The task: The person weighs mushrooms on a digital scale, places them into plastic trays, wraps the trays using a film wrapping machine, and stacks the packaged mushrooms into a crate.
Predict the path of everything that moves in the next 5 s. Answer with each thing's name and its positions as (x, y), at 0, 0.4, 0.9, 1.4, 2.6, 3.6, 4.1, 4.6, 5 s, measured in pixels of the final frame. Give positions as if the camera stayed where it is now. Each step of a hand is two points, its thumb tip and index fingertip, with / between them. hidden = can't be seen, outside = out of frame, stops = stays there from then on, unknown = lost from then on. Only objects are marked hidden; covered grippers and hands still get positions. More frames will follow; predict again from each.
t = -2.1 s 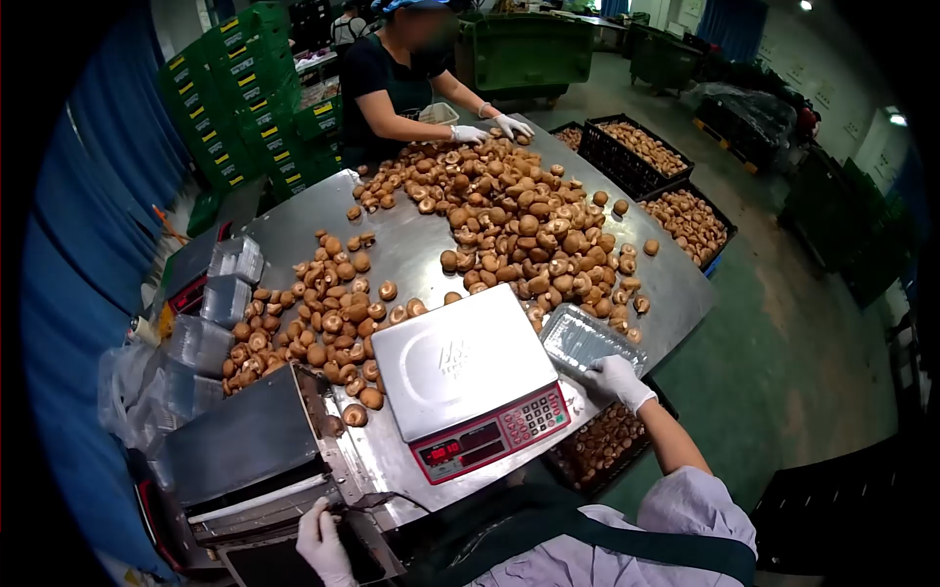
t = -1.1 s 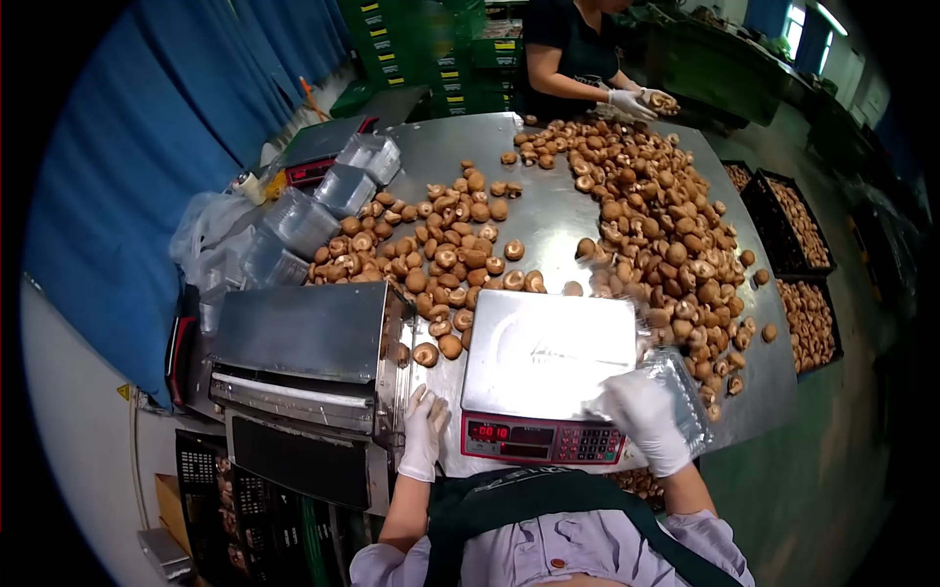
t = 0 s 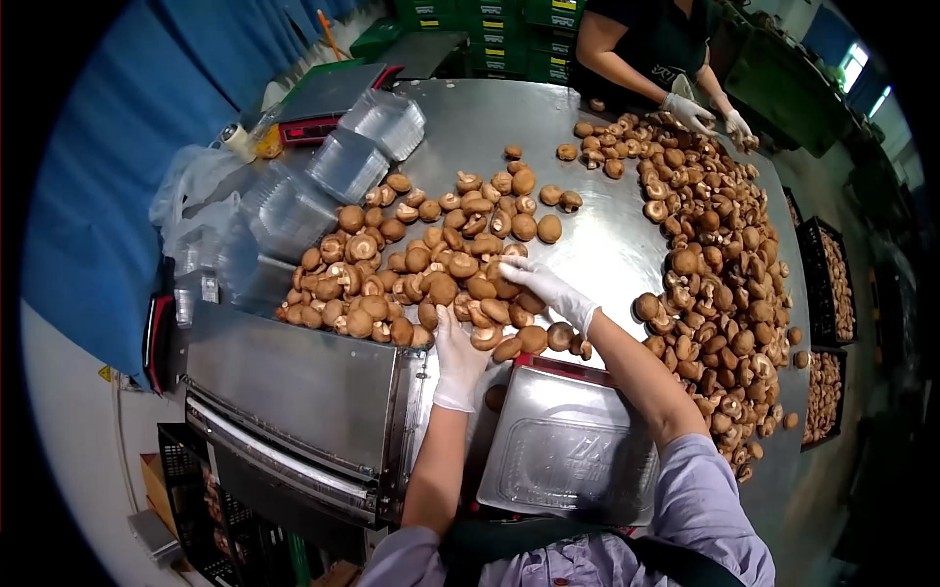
handful of brown mushrooms: (477, 299) (484, 300) (564, 379) (602, 483) (619, 489) (610, 489) (604, 484) (596, 471) (598, 474)
left hand: (435, 309)/(461, 291) (456, 294)/(468, 283) (558, 375)/(540, 318) (592, 491)/(595, 458) (601, 477)/(608, 442) (591, 470)/(598, 439) (565, 506)/(588, 464) (582, 499)/(598, 457) (587, 499)/(585, 446)
right hand: (501, 264)/(502, 258) (481, 291)/(489, 257) (570, 381)/(588, 324) (615, 489)/(637, 468) (639, 469)/(653, 448) (662, 460)/(668, 438) (644, 477)/(663, 446) (636, 480)/(649, 451) (645, 478)/(662, 449)

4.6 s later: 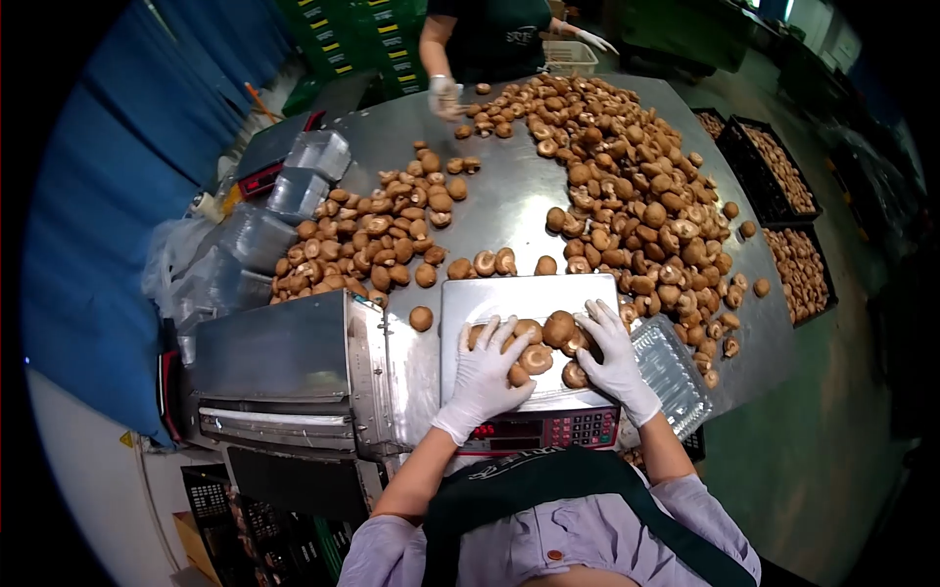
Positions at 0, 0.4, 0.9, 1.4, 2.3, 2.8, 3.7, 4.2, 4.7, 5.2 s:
handful of brown mushrooms: (535, 349) (537, 351) (529, 349) (529, 349) (529, 349) (529, 349) (529, 349) (554, 348) (537, 341) (534, 343)
single brown mushroom: (420, 318) (420, 318) (424, 316) (427, 296) (565, 357) (562, 358) hidden hidden hidden hidden
left hand: (534, 383)/(528, 332) (532, 374)/(507, 319) (433, 326)/(424, 304) (436, 309)/(425, 281) (424, 287)/(418, 274) (442, 260)/(437, 251) (478, 267)/(488, 239) (578, 383)/(593, 335) (548, 376)/(549, 323) (546, 373)/(549, 325)
right hand: (581, 351)/(578, 316) (587, 344)/(590, 311) (632, 336)/(636, 313) (638, 341)/(638, 323) (633, 343)/(633, 328) (554, 369)/(582, 342) (715, 419)/(724, 422) (585, 382)/(595, 332) (552, 362)/(565, 329) (552, 364)/(564, 327)

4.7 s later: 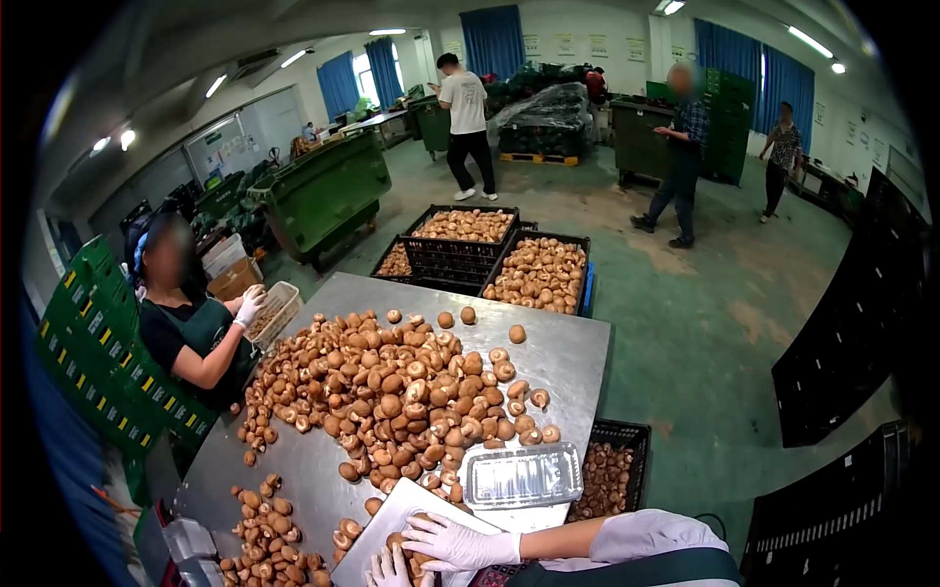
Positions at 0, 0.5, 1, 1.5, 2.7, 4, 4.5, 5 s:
clear plastic tray: (410, 558) (410, 558) (410, 558) (410, 558) (396, 579) outside hidden hidden
handful of brown mushrooms: (411, 558) (408, 562) (405, 563) (401, 571) (393, 581) outside stops
single brown mushroom: hidden hidden hidden (426, 553) (413, 567) outside hidden hidden
left hand: (431, 574)/(393, 549) (432, 571)/(397, 548) (432, 571)/(395, 547) outside outside unknown
right hand: (424, 565)/(406, 541) (426, 566)/(405, 541) (427, 563)/(407, 541) (477, 493)/(466, 482) (429, 535)/(434, 528) outside outside outside

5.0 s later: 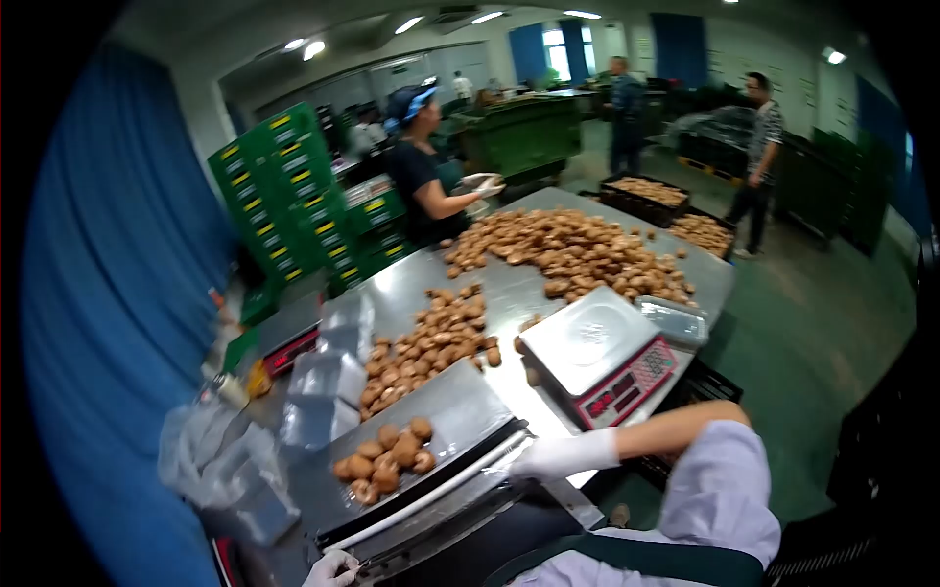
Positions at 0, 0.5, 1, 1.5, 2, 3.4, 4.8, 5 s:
clear plastic tray: (383, 461) (383, 461) (382, 462) (385, 463) (476, 564) outside outside outside
handful of brown mushrooms: (382, 459) (382, 459) (381, 462) (383, 462) (474, 565) outside outside outside
sheet of clear wrapping film: (429, 514) (366, 448) (379, 457) (385, 463) (475, 562) outside outside outside
left hand: (355, 568)/(354, 567) (298, 446)/(282, 427) (317, 466)/(333, 473) (334, 482)/(342, 495) outside outside outside outside
right hand: (520, 477)/(512, 475) (399, 377)/(383, 352) (417, 407)/(427, 416) (433, 421)/(442, 421) (531, 528)/(530, 524) outside outside (486, 556)/(482, 555)

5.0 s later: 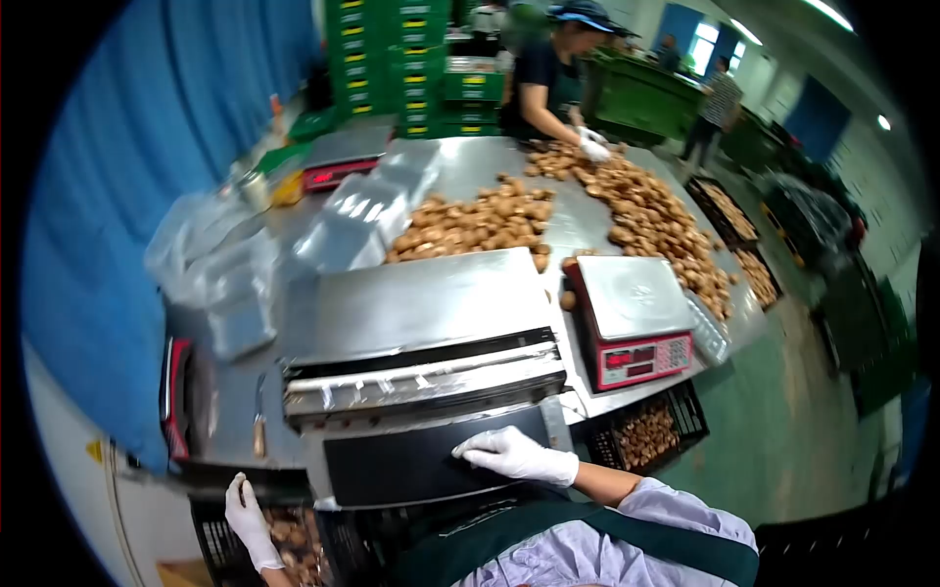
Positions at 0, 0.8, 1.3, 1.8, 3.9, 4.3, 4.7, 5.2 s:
clear plastic tray: (707, 327) (698, 327) (694, 328) (709, 245) (634, 305) stops
handful of brown mushrooms: hidden hidden hidden hidden (539, 289) (541, 273) (619, 247) (656, 280)
left hand: (246, 486)/(241, 480) (632, 378)/(626, 365) (632, 343)/(625, 333) (575, 334)/(568, 333) (515, 298)/(522, 286) (519, 274)/(528, 262) (595, 239)/(607, 235) (656, 277)/(639, 261)
right hand: (470, 455)/(462, 451) (700, 344)/(700, 347) (697, 345)/(698, 346) (731, 282)/(731, 279) (528, 256)/(510, 254) (538, 261)/(523, 256) (617, 235)/(609, 225) (662, 291)/(659, 279)

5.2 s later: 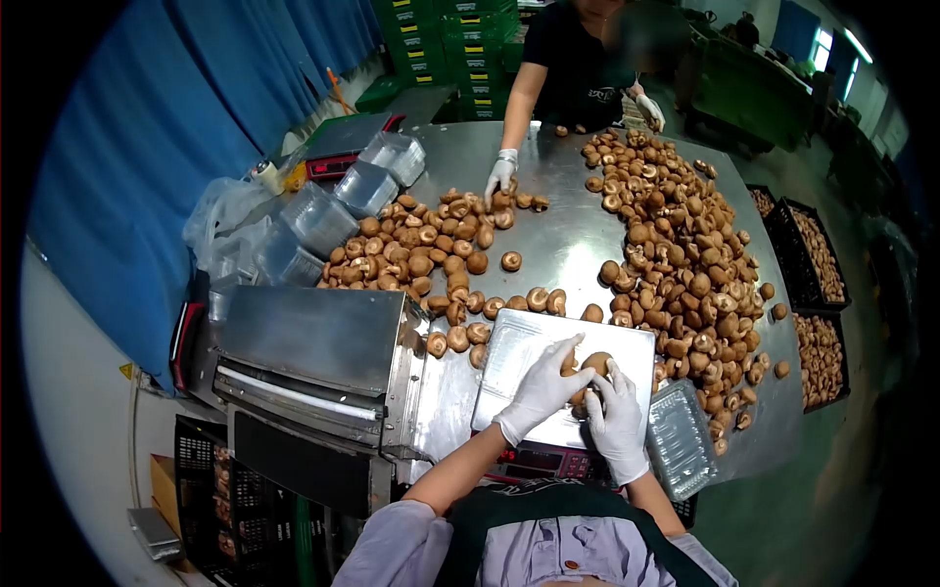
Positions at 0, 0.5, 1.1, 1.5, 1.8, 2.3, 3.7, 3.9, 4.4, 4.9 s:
handful of brown mushrooms: (586, 377) (575, 386) (563, 386) (563, 386) (563, 386) (559, 386) (571, 386) (577, 385) (584, 389) (580, 392)
small bunch of brown mushrooms: hidden (446, 341) (453, 332) (458, 328) (461, 338) (510, 377) (515, 388) (518, 389) (527, 392) (537, 395)
left hand: (589, 373)/(580, 338) (567, 378)/(554, 354) (479, 343)/(457, 313) (481, 340)/(469, 318) (475, 344)/(456, 328) (521, 384)/(510, 356) (525, 415)/(528, 378) (546, 414)/(551, 377) (571, 387)/(587, 356) (560, 364)/(567, 326)
right hand: (588, 397)/(597, 375) (590, 401)/(600, 381) (627, 385)/(635, 364) (627, 384)/(635, 364) (631, 389)/(639, 370) (559, 399)/(562, 366) (600, 395)/(615, 372) (602, 420)/(616, 385) (622, 405)/(634, 379) (597, 406)/(614, 372)

